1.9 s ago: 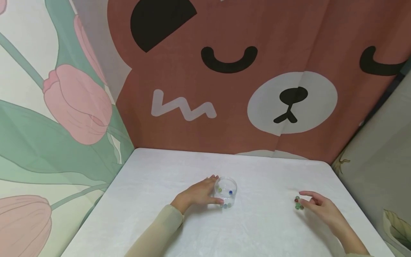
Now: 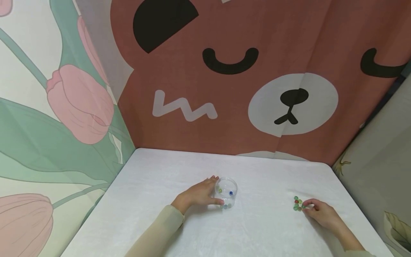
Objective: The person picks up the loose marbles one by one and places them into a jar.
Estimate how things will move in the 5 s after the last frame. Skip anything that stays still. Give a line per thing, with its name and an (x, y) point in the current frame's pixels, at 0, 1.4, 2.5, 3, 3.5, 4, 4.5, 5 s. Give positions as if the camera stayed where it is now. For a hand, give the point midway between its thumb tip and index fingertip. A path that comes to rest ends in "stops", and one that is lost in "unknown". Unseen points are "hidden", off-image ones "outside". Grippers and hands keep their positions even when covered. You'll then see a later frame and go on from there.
green glass marble: (303, 206) (281, 191) (262, 186) (253, 184) (245, 184) (235, 183) (231, 184) (228, 185)
right hand: (306, 208) (281, 192) (263, 186) (254, 186) (246, 186) (237, 186) (232, 186) (229, 186)

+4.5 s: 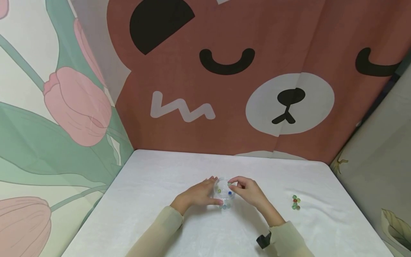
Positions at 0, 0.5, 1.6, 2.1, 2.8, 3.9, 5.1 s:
right hand: (230, 186) (228, 186) (236, 185) (247, 186) (259, 188) (278, 192) (295, 203)

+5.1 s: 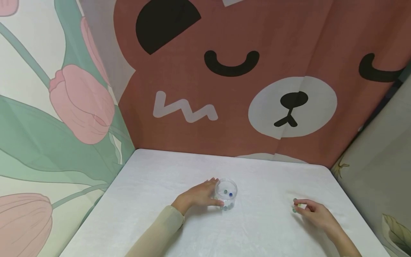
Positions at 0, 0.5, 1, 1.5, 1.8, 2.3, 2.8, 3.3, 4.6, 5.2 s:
orange-tinted glass marble: hidden hidden hidden (298, 207) (300, 208) (301, 209) (299, 205) (293, 200) (254, 185) (241, 184)
right hand: (296, 205) (296, 208) (299, 209) (301, 208) (303, 210) (302, 211) (302, 207) (294, 201) (256, 185) (243, 185)

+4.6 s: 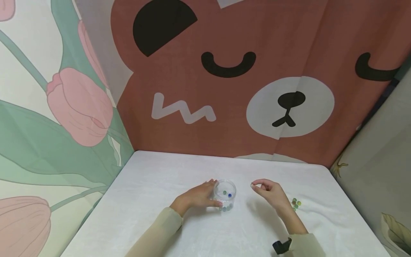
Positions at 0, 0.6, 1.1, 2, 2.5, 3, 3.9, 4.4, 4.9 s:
orange-tinted glass marble: (252, 186) (239, 184) (233, 185) hidden hidden hidden hidden hidden hidden
right hand: (254, 186) (242, 186) (235, 187) (230, 186) (231, 187) (243, 188) (266, 193) (283, 198) (292, 201)

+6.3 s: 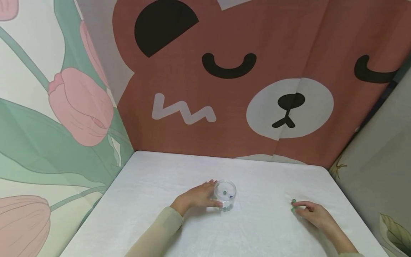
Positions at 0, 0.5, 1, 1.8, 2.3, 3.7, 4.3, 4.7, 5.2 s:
green glass marble: (293, 210) (293, 209) (292, 207) (285, 199) (275, 195) (242, 186) (232, 185) (230, 185) (228, 185)
right hand: (296, 207) (295, 209) (294, 209) (286, 200) (276, 195) (243, 187) (233, 186) (231, 186) (229, 186)

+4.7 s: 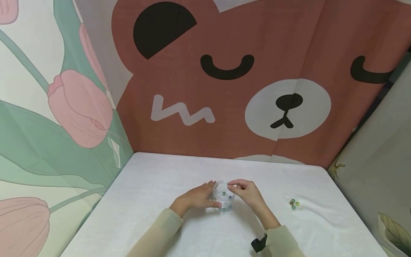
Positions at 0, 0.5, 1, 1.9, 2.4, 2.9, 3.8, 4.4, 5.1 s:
green glass marble: (229, 186) (227, 186) (228, 195) stops
right hand: (230, 187) (228, 186) (228, 185) (245, 187) (262, 190) (279, 195) (295, 204) (296, 206) (293, 202)

